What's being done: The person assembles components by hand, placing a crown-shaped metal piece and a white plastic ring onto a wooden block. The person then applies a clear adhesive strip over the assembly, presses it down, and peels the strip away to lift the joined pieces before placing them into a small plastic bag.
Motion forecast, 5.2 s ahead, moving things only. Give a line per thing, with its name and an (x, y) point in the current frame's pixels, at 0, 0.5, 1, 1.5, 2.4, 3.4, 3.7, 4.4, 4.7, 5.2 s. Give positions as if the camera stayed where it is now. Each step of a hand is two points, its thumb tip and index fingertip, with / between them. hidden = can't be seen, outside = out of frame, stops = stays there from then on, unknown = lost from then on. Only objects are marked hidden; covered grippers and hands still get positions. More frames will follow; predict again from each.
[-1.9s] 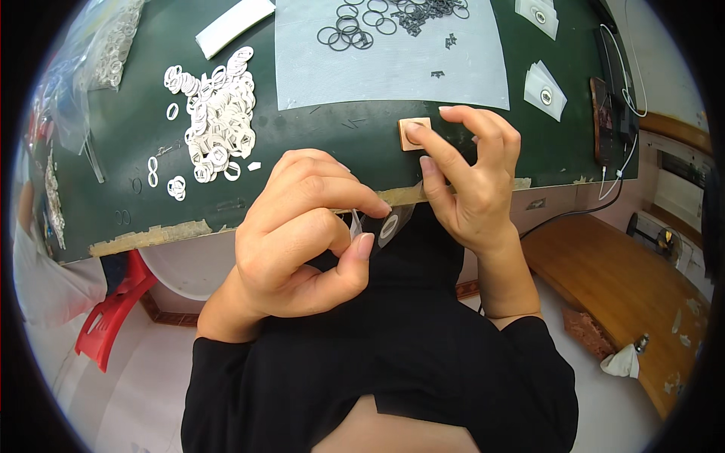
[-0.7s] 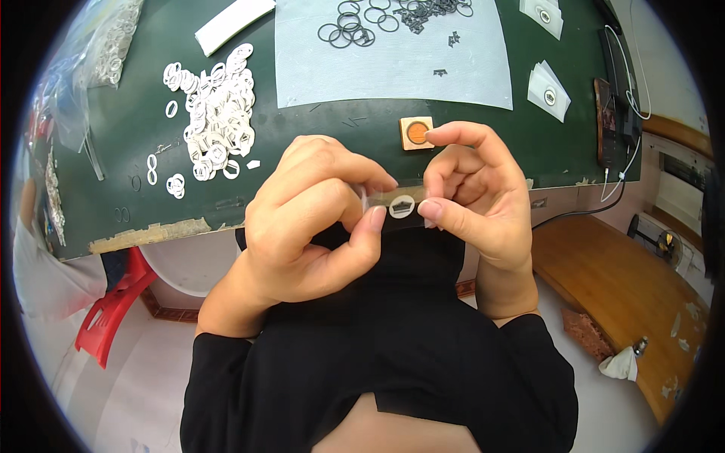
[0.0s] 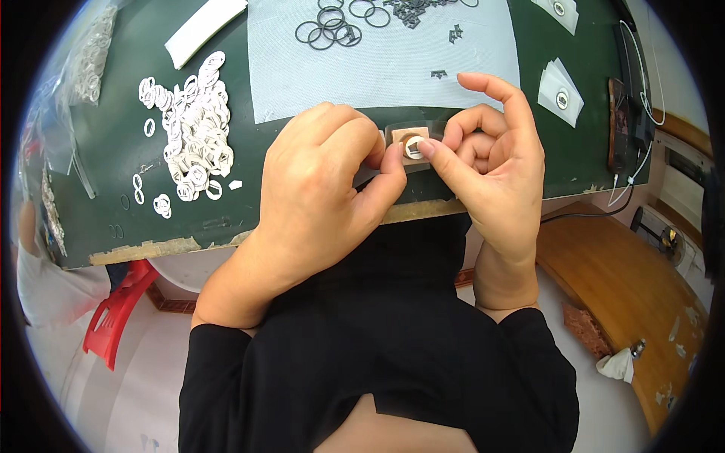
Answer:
clear adhesive strip with crown emblem: (415, 147) (410, 143) (412, 148) (411, 148) (413, 148) (411, 147) (413, 146) (413, 145) (414, 147) (363, 220)
thin black ring: (412, 145) (412, 145) (412, 145) (412, 145) (412, 146) (411, 146) (413, 145) (413, 145) (414, 147) (365, 221)
left hand: (382, 149)/(368, 157) (376, 154)/(367, 162) (377, 153)/(368, 161) (379, 152)/(371, 160) (386, 153)/(371, 159) (383, 151)/(371, 158) (383, 149)/(374, 154) (381, 144)/(370, 150) (374, 149)/(363, 159) (320, 230)/(300, 241)

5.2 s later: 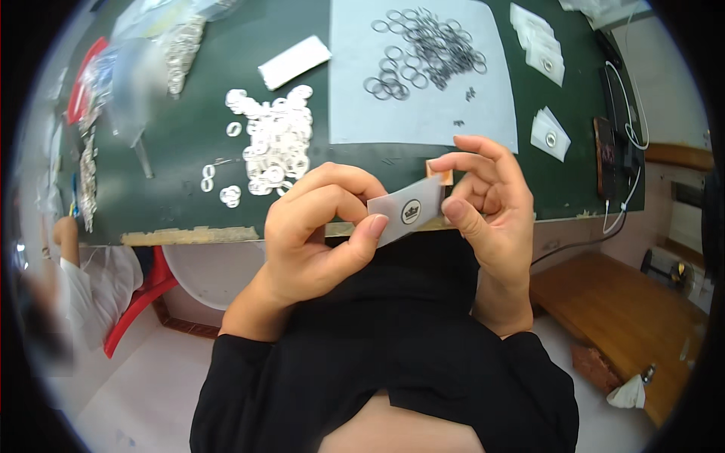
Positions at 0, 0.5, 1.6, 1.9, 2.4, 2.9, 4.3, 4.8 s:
clear adhesive strip with crown emblem: (409, 211) (373, 188) hidden hidden (551, 146) stops
thin black ring: (410, 211) (371, 197) hidden hidden (552, 148) stops
thin black ring: hidden hidden hidden (476, 76) (444, 169) (438, 176) stops
left hand: (376, 222)/(362, 227) (322, 224)/(312, 230) (381, 201)/(395, 188) (378, 168)/(384, 150) (431, 93)/(427, 83) (410, 122)/(412, 109) (413, 199)/(422, 180) (414, 214)/(434, 182)
right hand: (434, 204)/(456, 139) (356, 210)/(341, 133) (496, 95)/(505, 86) (478, 70)/(490, 75) (453, 168)/(463, 165) (446, 168)/(451, 163) (471, 173)/(468, 175) (444, 181)/(449, 184)

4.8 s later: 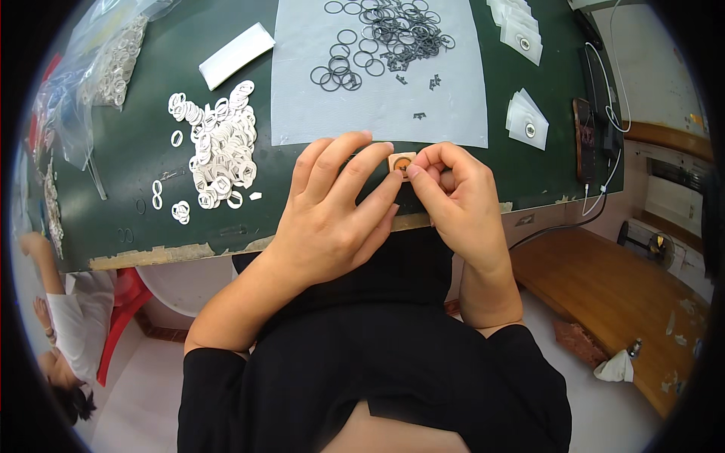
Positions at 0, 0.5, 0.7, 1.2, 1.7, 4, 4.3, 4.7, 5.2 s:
tiny thin metal bar: hidden hidden hidden hidden (388, 193) (404, 174) stops
white plastic ring: hidden hidden hidden hidden hidden (225, 185) (243, 181) (284, 172) (319, 187)
left hand: (379, 209)/(399, 174) (384, 214)/(403, 174) (347, 186)/(351, 154) (326, 166)/(327, 157) (355, 188)/(361, 183) (232, 195)/(213, 184) (244, 195)/(229, 185) (278, 187)/(276, 161) (321, 199)/(296, 186)
right hand: (411, 171)/(416, 173) (410, 163)/(423, 154) (412, 163)/(426, 150) (427, 162)/(434, 152) (392, 202)/(399, 195) (447, 164)/(452, 164) (452, 166)/(457, 166) (450, 168)/(455, 169) (447, 165)/(451, 168)

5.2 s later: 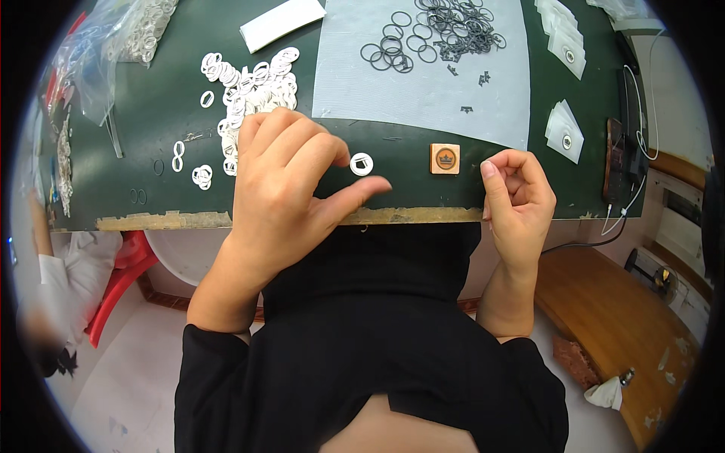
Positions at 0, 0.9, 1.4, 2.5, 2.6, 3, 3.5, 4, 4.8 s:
white plastic ring: hidden (398, 207) hidden (449, 160) (448, 160) (452, 162) (445, 163) stops
left hand: (356, 179)/(334, 162) (383, 214)/(386, 212) (424, 205)/(450, 184) (407, 199)/(423, 176) (407, 199)/(423, 176) unknown
right hand: (485, 163)/(489, 166) (475, 186)/(481, 185) (442, 207)/(444, 208) (459, 161)/(464, 162) (459, 162)/(463, 161) (462, 165)/(465, 166) (456, 163)/(458, 166) (456, 158)/(466, 145) (456, 157)/(466, 135)

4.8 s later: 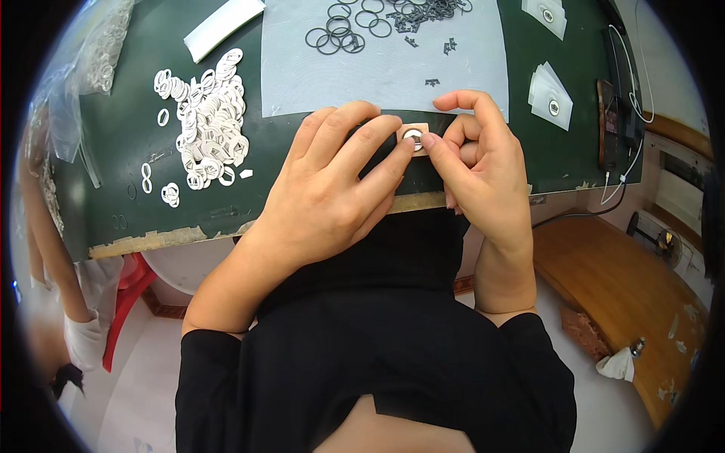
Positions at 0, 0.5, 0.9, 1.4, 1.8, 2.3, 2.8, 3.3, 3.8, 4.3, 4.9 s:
clear adhesive strip with frosted backing: hidden hidden hidden (230, 18) (221, 22) (382, 143) (400, 179) (387, 180) (391, 182) (387, 217) (400, 159)
left hand: (376, 175)/(409, 141) (364, 146)/(379, 104) (272, 26)/(259, 6) (228, 32)/(210, 7) (221, 36)/(204, 5) (385, 156)/(376, 117) (414, 173)/(398, 188) (397, 165)/(391, 182) (403, 169)/(379, 185) (384, 172)/(399, 180) (347, 148)/(343, 135)
right hand: (428, 137)/(439, 112) (435, 137)/(444, 114) (462, 136)/(462, 134) (470, 133)/(470, 131) (468, 130)/(467, 130) (415, 135)/(418, 91) (414, 167)/(409, 127) (413, 155)/(412, 127) (411, 161)/(408, 126) (418, 168)/(422, 154) (476, 174)/(468, 174)

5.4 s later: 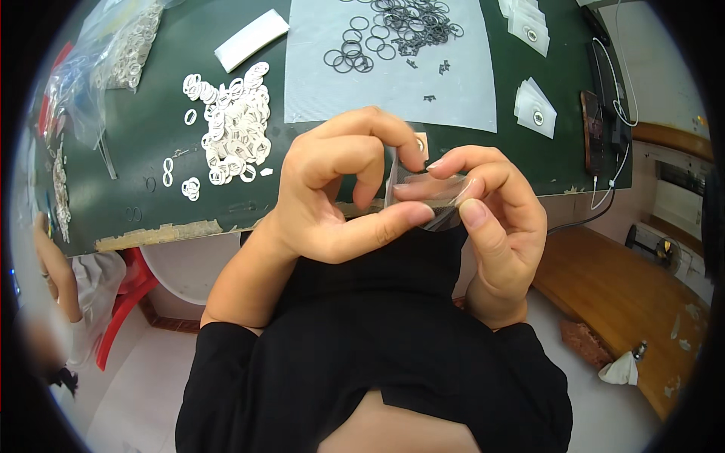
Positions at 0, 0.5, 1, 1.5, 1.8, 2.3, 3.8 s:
thin black ring: (413, 147) (413, 147) (413, 147) (413, 147) (413, 147) (413, 147) (540, 132)
dark crown-shaped piece: (413, 147) (413, 147) (413, 147) (413, 147) (413, 147) (413, 147) (540, 132)
tiny thin metal bar: (414, 152) (414, 152) (414, 152) (414, 152) (414, 152) (414, 152) (540, 136)
white plastic ring: (419, 145) (419, 145) (419, 145) (419, 145) (419, 145) (419, 145) (540, 132)
clear adhesive strip with frosted backing: (426, 195) (418, 177) (413, 154) (414, 152) (412, 151) (413, 150) (537, 131)
left hand: (412, 220)/(357, 197) (394, 174)/(375, 179) (388, 152)/(368, 159) (389, 150)/(370, 157) (391, 150)/(371, 156) (395, 147)/(373, 156) (395, 180)/(383, 183)
right hand: (467, 204)/(462, 206) (448, 180)/(457, 183) (430, 151)/(445, 159) (428, 150)/(445, 159) (417, 149)/(447, 158) (413, 145)/(449, 152) (554, 139)/(558, 129)

